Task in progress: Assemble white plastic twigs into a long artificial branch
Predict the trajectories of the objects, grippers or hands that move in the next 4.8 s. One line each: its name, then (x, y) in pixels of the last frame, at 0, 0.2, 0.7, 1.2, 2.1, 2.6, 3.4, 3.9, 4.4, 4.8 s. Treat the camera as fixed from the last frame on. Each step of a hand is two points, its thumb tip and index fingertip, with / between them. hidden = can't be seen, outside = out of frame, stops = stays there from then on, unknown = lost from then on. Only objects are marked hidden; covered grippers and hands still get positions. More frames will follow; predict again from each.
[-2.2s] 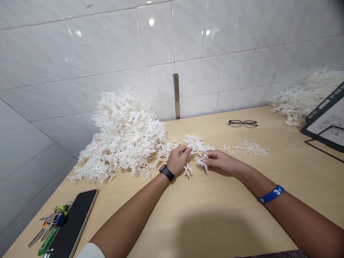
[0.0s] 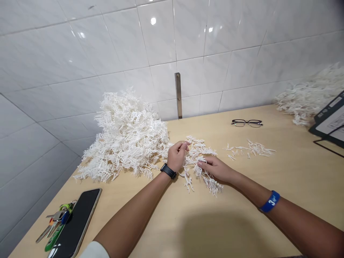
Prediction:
white plastic twig branch: (206, 174) (209, 173) (211, 172) (213, 172) (200, 171) (196, 170) (198, 169) (199, 167) (195, 170) (198, 175)
left hand: (186, 143)/(189, 146) (193, 149)/(195, 148) (201, 156)/(198, 156) (204, 165)/(204, 168) (199, 159)/(197, 166) (198, 160)/(200, 159) (206, 159)/(202, 163) (202, 158)/(201, 162) (200, 160)/(200, 160) (204, 158)/(201, 163)
right hand: (196, 163)/(205, 170) (198, 160)/(198, 161) (200, 155)/(199, 158) (208, 147)/(210, 153) (207, 154)/(199, 150) (204, 160)/(197, 158) (203, 156)/(202, 160) (201, 159)/(206, 166) (202, 157)/(205, 164) (200, 160)/(211, 168)

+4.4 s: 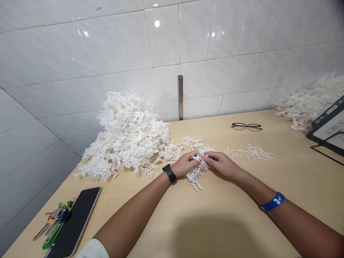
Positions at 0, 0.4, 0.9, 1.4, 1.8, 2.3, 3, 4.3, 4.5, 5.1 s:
white plastic twig branch: (196, 171) (199, 176) (192, 172) (188, 169) (189, 170) (189, 174) (193, 175) (196, 176) (196, 177) (193, 171)
left hand: (202, 161)/(201, 162) (205, 159)/(202, 164) (198, 154)/(197, 161) (190, 150)/(190, 156) (195, 152)/(189, 159) (197, 155)/(191, 162) (198, 154)/(193, 162) (202, 156)/(195, 164) (202, 157)/(195, 164) (197, 151)/(192, 159)
right hand: (203, 158)/(206, 166) (202, 161)/(211, 169) (200, 166)/(208, 175) (203, 166)/(212, 175) (226, 153)/(234, 158) (198, 164)/(206, 171) (205, 171)/(211, 172) (203, 164)/(210, 173) (204, 166)/(210, 174) (206, 178)/(217, 181)

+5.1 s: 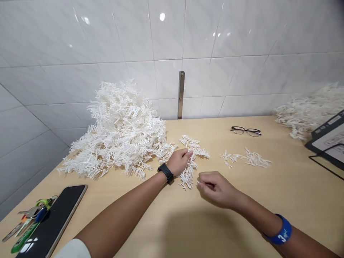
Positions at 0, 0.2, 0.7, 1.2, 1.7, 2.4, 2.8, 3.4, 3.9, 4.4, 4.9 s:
white plastic twig branch: (188, 173) (188, 175) (190, 177) (187, 173) (189, 178) (191, 179) (191, 180) (190, 176) (193, 177) (196, 172) (199, 168)
left hand: (193, 153)/(187, 161) (193, 153)/(188, 162) (196, 155)/(188, 164) (193, 153)/(187, 162) (196, 156)/(190, 164) (200, 158)/(191, 166) (198, 159)/(189, 166) (198, 157)/(191, 163) (204, 165)/(199, 163) (203, 167)/(200, 155) (197, 157)/(195, 162)
right hand: (200, 182)/(212, 186) (211, 164)/(221, 170) (204, 164)/(210, 172) (204, 177)/(215, 180) (215, 156)/(222, 165) (203, 167)/(202, 172) (205, 170)/(209, 176) (217, 160)/(224, 167) (205, 163)/(205, 164) (210, 159)/(210, 165) (213, 153)/(214, 161)

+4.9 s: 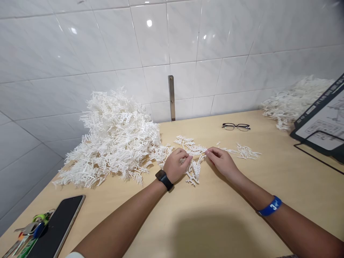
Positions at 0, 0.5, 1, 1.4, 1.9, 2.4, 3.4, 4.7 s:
white plastic twig branch: (194, 167) (199, 171) (189, 170) (193, 175) (193, 177) (192, 178) (193, 173) (192, 177)
left hand: (191, 156)/(190, 161) (203, 168)/(193, 174) (195, 158)/(191, 167) (201, 172)/(194, 180) (201, 174)/(194, 182) (201, 175)/(193, 181) (197, 171)/(190, 178) (197, 173)/(193, 179)
right hand: (206, 151)/(207, 158) (204, 157)/(207, 163) (194, 169)/(206, 176) (197, 165)/(194, 163) (198, 168)/(194, 168) (201, 172)/(205, 176) (218, 151)/(217, 152) (196, 169)/(198, 173)

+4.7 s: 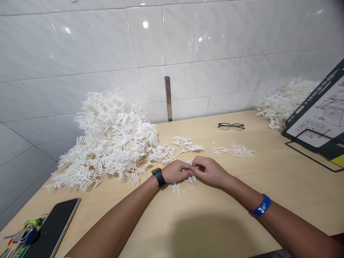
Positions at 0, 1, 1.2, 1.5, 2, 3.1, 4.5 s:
left hand: (194, 173)/(190, 178) (187, 177)/(188, 180) (188, 173)/(186, 176) (194, 170)/(188, 175) stops
right hand: (193, 168)/(195, 172) (202, 179)/(206, 179) (205, 167)/(210, 170) (208, 154)/(219, 158) (191, 170)/(193, 171) (213, 153)/(221, 158) (192, 167)/(200, 175)

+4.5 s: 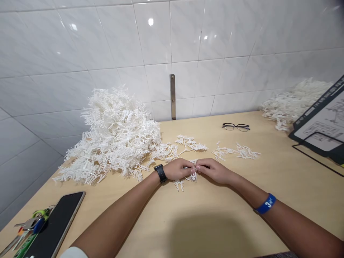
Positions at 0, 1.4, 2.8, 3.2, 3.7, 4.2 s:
left hand: (198, 171)/(191, 177) (195, 167)/(189, 173) (194, 165)/(189, 170) (197, 167)/(192, 172) (199, 167)/(194, 173) (198, 166)/(193, 175)
right hand: (196, 166)/(203, 174) (201, 168)/(208, 173) (205, 164)/(213, 169) (206, 155)/(214, 162) (195, 167)/(200, 174) (202, 160)/(208, 166)

